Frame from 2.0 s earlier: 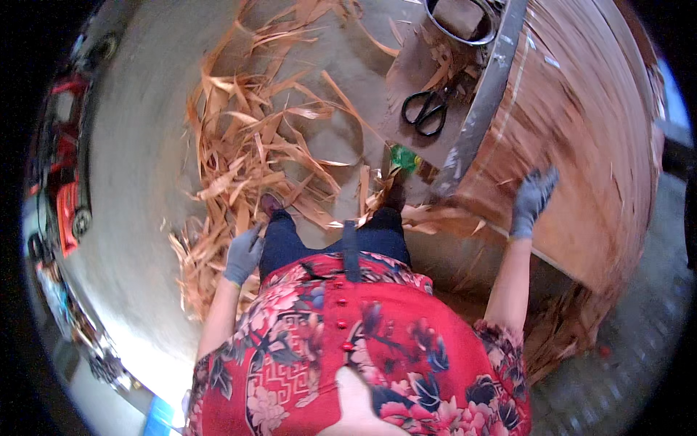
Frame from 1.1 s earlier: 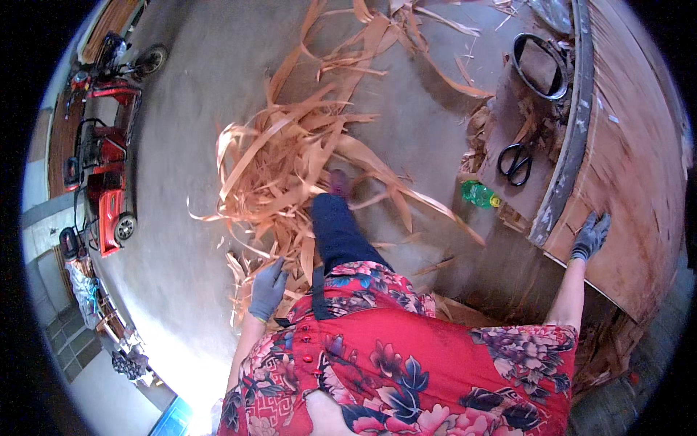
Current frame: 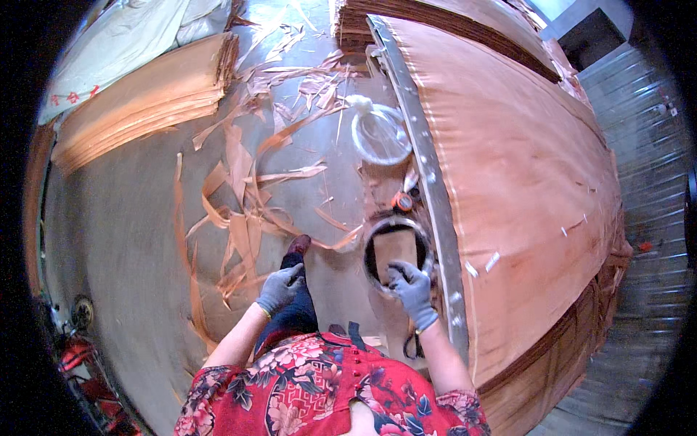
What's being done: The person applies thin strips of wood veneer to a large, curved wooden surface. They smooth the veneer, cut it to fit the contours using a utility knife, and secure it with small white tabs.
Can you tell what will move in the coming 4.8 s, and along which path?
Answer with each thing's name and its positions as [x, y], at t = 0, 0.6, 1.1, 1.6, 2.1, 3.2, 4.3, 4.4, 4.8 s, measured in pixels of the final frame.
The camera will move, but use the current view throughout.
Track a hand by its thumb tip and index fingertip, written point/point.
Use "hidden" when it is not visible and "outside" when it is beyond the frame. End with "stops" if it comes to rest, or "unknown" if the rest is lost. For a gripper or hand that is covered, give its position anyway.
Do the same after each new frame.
white paper tape strip: hidden [377, 126] [353, 144] [350, 174] [400, 217] [423, 256] [393, 257] [392, 256] [387, 255]
left hand: [299, 279]/[301, 263] [260, 229]/[263, 223] [362, 145]/[360, 138] [350, 199]/[353, 200] [355, 204]/[373, 148] [427, 249]/[430, 223] [392, 256]/[397, 247] [392, 250]/[395, 247] [394, 258]/[383, 256]
right hand: [390, 274]/[391, 264] [387, 137]/[390, 131] [365, 172]/[363, 163] [360, 206]/[364, 194] [406, 218]/[399, 216] [418, 284]/[442, 266] [393, 263]/[395, 261] [392, 261]/[394, 260] [396, 282]/[403, 286]

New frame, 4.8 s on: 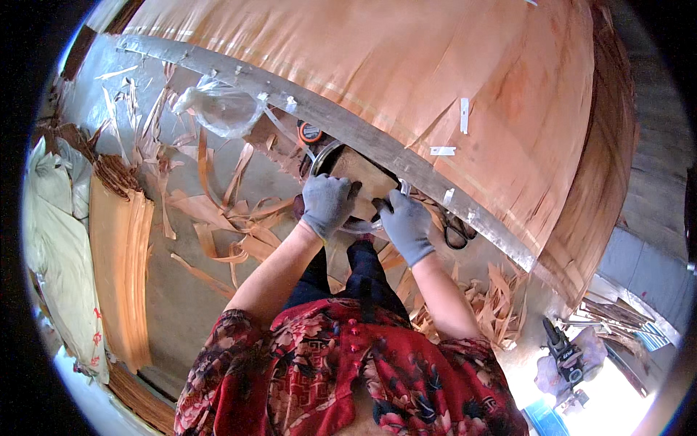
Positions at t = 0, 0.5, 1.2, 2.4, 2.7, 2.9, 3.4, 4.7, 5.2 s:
white paper tape strip: [345, 196] [348, 184] [360, 193] [356, 211] [357, 210] [385, 215] [449, 239] [408, 145] [408, 146]
left hand: [357, 187]/[345, 194] [324, 175]/[315, 181] [328, 196]/[331, 201] [352, 219]/[348, 204] [366, 218]/[369, 211] [384, 222]/[375, 228] [384, 174]/[352, 121] [405, 188]/[392, 135] [402, 158]/[401, 110]
right hand: [381, 204]/[392, 202] [343, 221]/[360, 189] [379, 206]/[382, 192] [362, 206]/[371, 206] [371, 220]/[375, 217] [386, 225]/[387, 212] [481, 211]/[467, 223] [406, 139]/[428, 147] [428, 150]/[436, 153]

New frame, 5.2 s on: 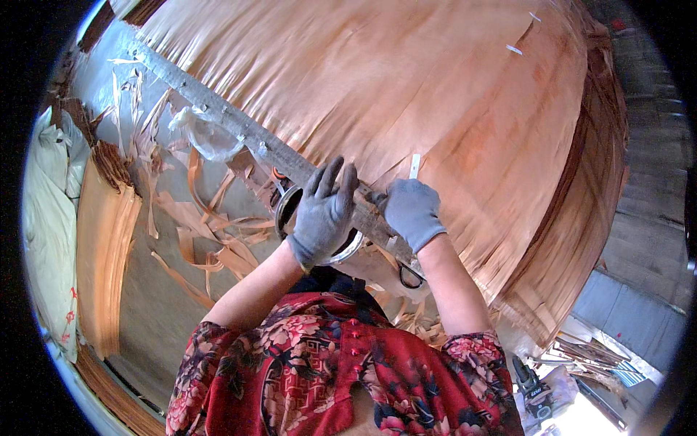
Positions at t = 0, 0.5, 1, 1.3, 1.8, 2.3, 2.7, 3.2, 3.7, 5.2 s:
white paper tape strip: [367, 191] [374, 225] [386, 205] [444, 169] [443, 129] [447, 140] [466, 113] [489, 79] [451, 135] [451, 135]
left hand: [354, 204]/[354, 163] [398, 170]/[390, 123] [337, 165]/[304, 114] [358, 208]/[349, 156] [409, 164]/[406, 106] [440, 140]/[449, 98] [446, 143]/[455, 105] [450, 146]/[454, 106] [451, 146]/[455, 106] [289, 258]/[278, 230]
right hand: [383, 197]/[391, 200] [381, 229]/[386, 232] [401, 211]/[401, 214] [444, 175]/[446, 190] [443, 135]/[451, 155] [456, 158]/[456, 162] [442, 168]/[445, 168] [479, 83]/[485, 99] [494, 93]/[511, 95] [489, 144]/[499, 132]

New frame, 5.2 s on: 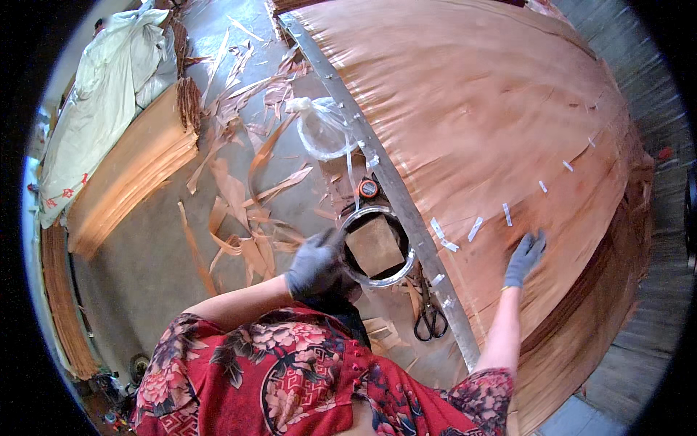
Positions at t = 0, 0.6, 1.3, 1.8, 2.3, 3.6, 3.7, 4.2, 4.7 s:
white paper tape strip: [354, 194] [337, 201] [313, 200] [339, 230] [366, 261] [349, 291] [348, 294] [405, 366] [461, 380]
left hand: [341, 262]/[345, 235] [351, 190]/[346, 196] [330, 198]/[337, 212] [334, 213]/[334, 249] [347, 250]/[342, 255] [315, 268]/[305, 265] [319, 254]/[305, 251] [378, 340]/[374, 335] [448, 351]/[475, 331]
right hand: [528, 234]/[538, 228] [385, 277]/[386, 267] [316, 208]/[322, 215] [315, 239]/[361, 223] [372, 274]/[404, 270] [330, 294]/[329, 289] [356, 317]/[355, 312] [386, 373]/[412, 359] [448, 387]/[445, 386]

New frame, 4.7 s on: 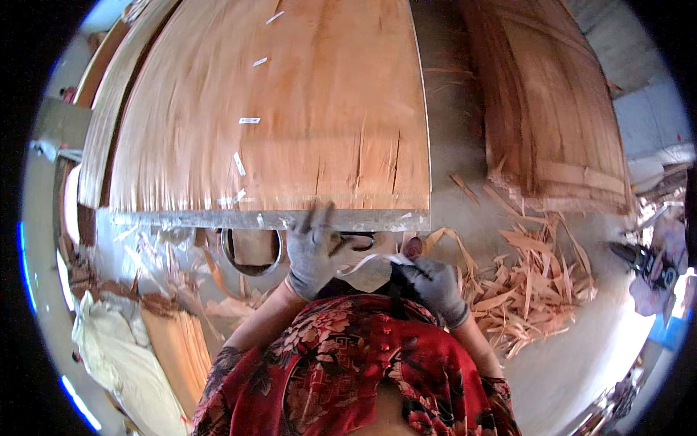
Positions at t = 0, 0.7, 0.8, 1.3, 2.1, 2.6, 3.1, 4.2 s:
white paper tape strip: [381, 258] [445, 226] [440, 229] [428, 183] [398, 186] [406, 190] [375, 223] [460, 207]
large taped veneer sheet: [261, 98] [257, 106] [261, 103] [241, 84] [219, 30] [182, 81] [186, 103] [220, 33]
long narrow veneer strip: hidden hidden hidden [302, 98] [302, 98] [302, 98] [303, 101] [363, 64]
left hand: [350, 246]/[330, 210] [341, 206]/[318, 184] [337, 203]/[322, 184] [258, 132]/[205, 112] [122, 43]/[77, 59] [82, 91]/[68, 89] [77, 83]/[66, 87] [105, 97]/[83, 114]
right hand: [405, 268]/[406, 269] [452, 233]/[446, 235] [450, 225]/[442, 225] [411, 221]/[409, 215] [370, 173]/[371, 178] [402, 169]/[393, 175] [383, 190]/[373, 191] [492, 149]/[482, 152]

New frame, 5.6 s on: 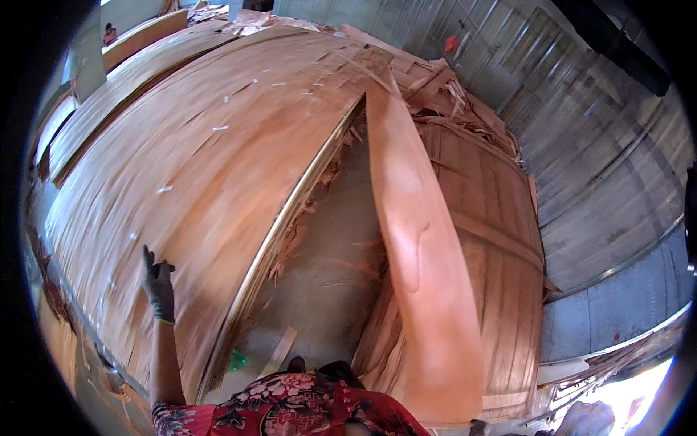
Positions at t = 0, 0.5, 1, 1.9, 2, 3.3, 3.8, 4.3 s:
white paper tape strip: hidden hidden [433, 184] [392, 94] [389, 94] [426, 85] [363, 48] [347, 61]
large taped veneer sheet: [202, 174] [250, 123] stops
long narrow veneer strip: [419, 234] [363, 163] [363, 163] [378, 104] [377, 104] [405, 94] stops
left hand: [162, 267]/[143, 247] [243, 196]/[228, 176] [266, 143]/[256, 129] [330, 95]/[321, 82] [331, 95]/[321, 81] [332, 79]/[323, 67] [357, 75]/[346, 62] [366, 107]/[356, 108]
right hand: [479, 400]/[477, 402] [454, 324]/[452, 327] [440, 178]/[436, 179] [389, 88]/[386, 89] [388, 89]/[386, 90] [429, 75]/[427, 76] [364, 46]/[363, 48] [349, 61]/[351, 65]

